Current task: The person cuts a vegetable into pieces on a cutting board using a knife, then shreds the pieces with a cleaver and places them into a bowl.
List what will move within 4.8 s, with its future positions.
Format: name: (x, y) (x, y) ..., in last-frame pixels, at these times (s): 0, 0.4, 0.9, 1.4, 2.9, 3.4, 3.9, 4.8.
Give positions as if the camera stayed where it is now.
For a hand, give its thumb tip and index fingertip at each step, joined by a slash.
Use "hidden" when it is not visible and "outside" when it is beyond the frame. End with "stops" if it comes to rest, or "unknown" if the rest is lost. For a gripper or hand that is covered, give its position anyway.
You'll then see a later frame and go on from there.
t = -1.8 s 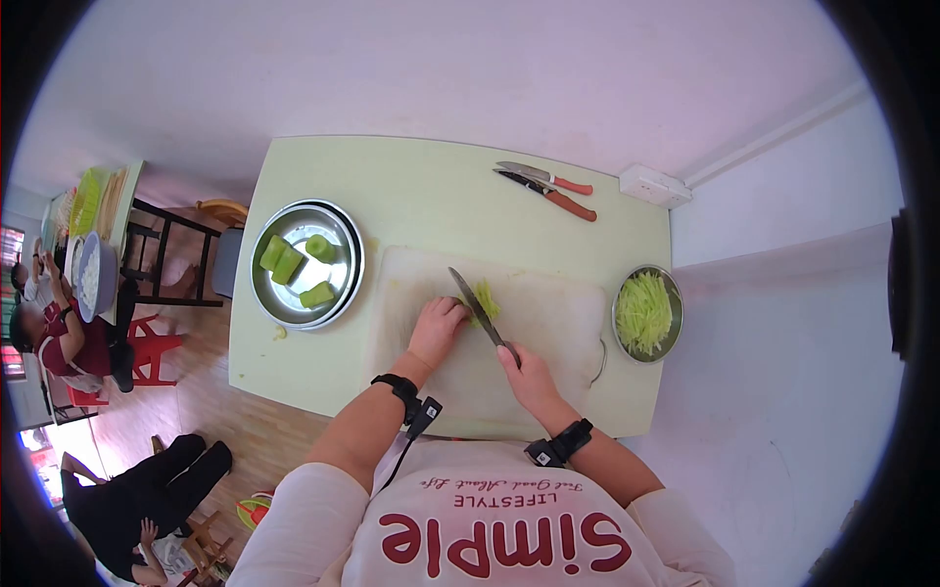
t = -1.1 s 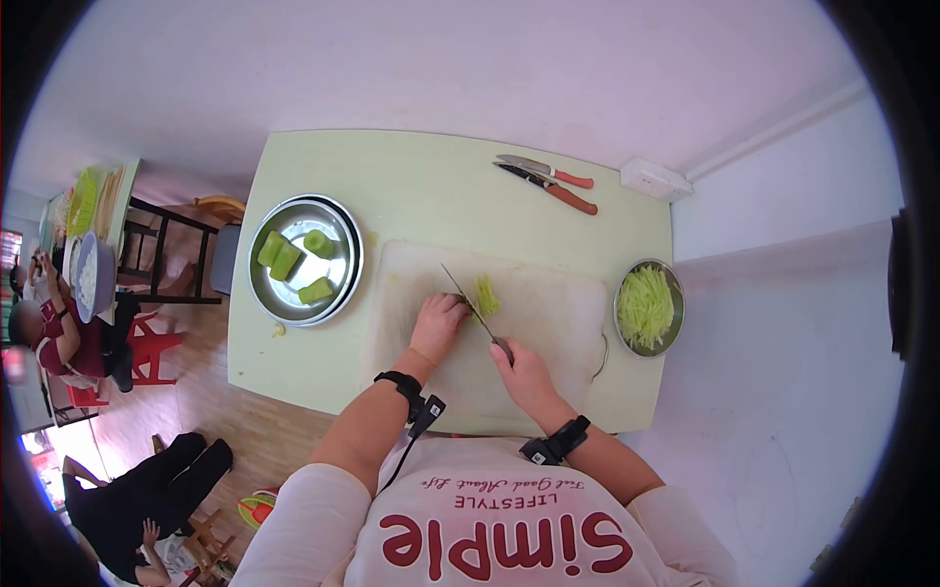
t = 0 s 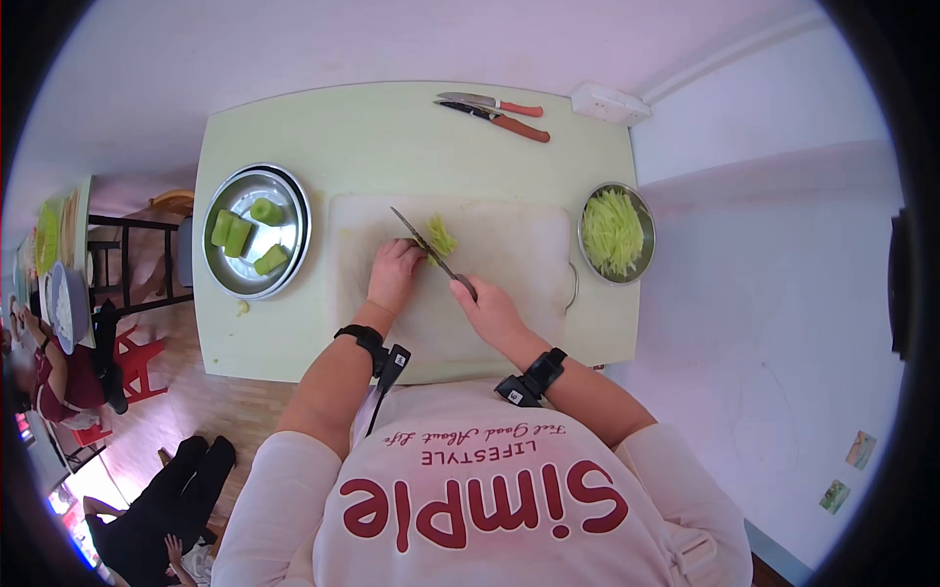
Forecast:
patterned cleaver: (429, 249) (427, 249) (427, 247) (425, 243) (459, 293) (457, 284) (462, 298) (497, 245)
green vegetable chunk: (418, 248) (418, 249) (419, 248) hidden hidden hidden (394, 276) (394, 276)
right hand: (454, 285)/(459, 284) (451, 284)/(455, 285) (450, 281)/(455, 283) (450, 278)/(453, 278) (473, 325)/(488, 310) (486, 321)/(501, 308) (494, 347)/(506, 327) (522, 269)/(518, 284)

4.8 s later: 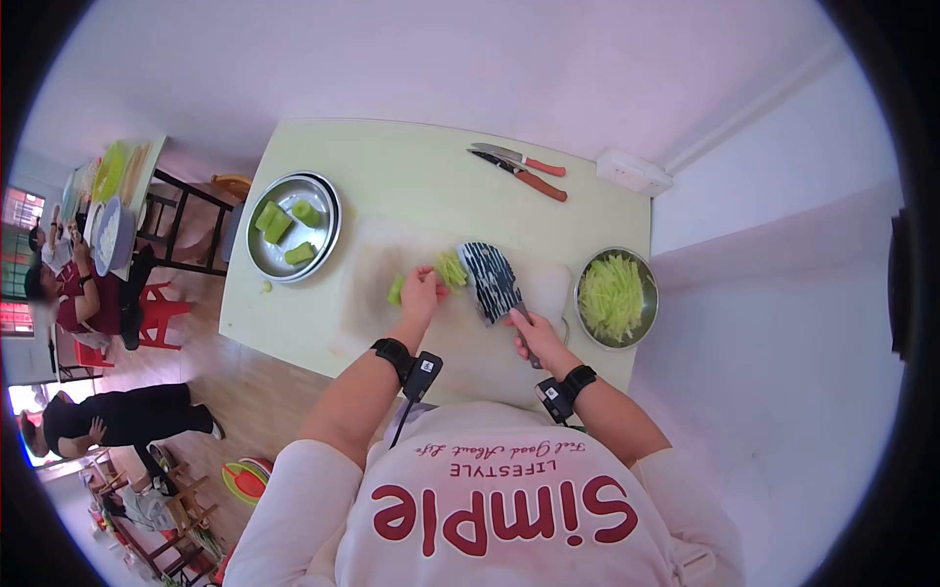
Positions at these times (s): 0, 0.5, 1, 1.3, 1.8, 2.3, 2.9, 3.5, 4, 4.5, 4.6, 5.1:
patterned cleaver: (495, 286) (473, 306) (586, 315) (628, 325) (623, 315) (601, 320) (669, 324) (668, 326) (438, 281) (445, 273) (444, 270) (436, 258)
green vegetable chunk: (397, 291) (397, 291) (397, 291) (397, 291) (398, 285) (400, 291) (400, 291) (400, 291) (400, 288) (434, 284) stops
bunch of green vegetable shreds: (451, 270) (446, 275) (584, 277) hidden hidden hidden hidden hidden hidden hidden hidden hidden
left hand: (431, 273)/(431, 269) (434, 271)/(436, 268) (387, 275)/(382, 269) (387, 273)/(382, 269) (402, 286)/(390, 275) (573, 325)/(597, 284) (629, 327)/(642, 291) (582, 313)/(585, 301) (389, 284)/(384, 277) (434, 277)/(427, 278) stops
right hand: (512, 312)/(508, 326) (493, 325)/(486, 343) (589, 355)/(567, 363) (625, 360)/(629, 366) (621, 348)/(610, 354) (599, 362)/(585, 365) (658, 359)/(649, 366) (647, 365)/(642, 371) (447, 322)/(457, 315) (450, 313)/(457, 306) (451, 312)/(459, 304) (448, 294)/(454, 296)

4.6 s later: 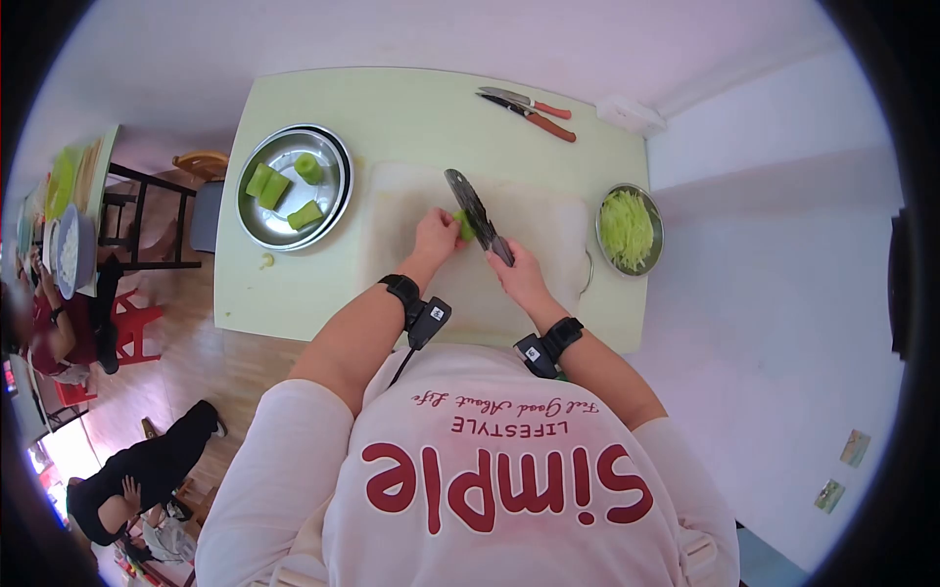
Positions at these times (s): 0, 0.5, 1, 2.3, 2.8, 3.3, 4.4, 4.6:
right hand: (489, 255)/(492, 246) (488, 236)/(488, 238) (503, 246)/(501, 244) stops

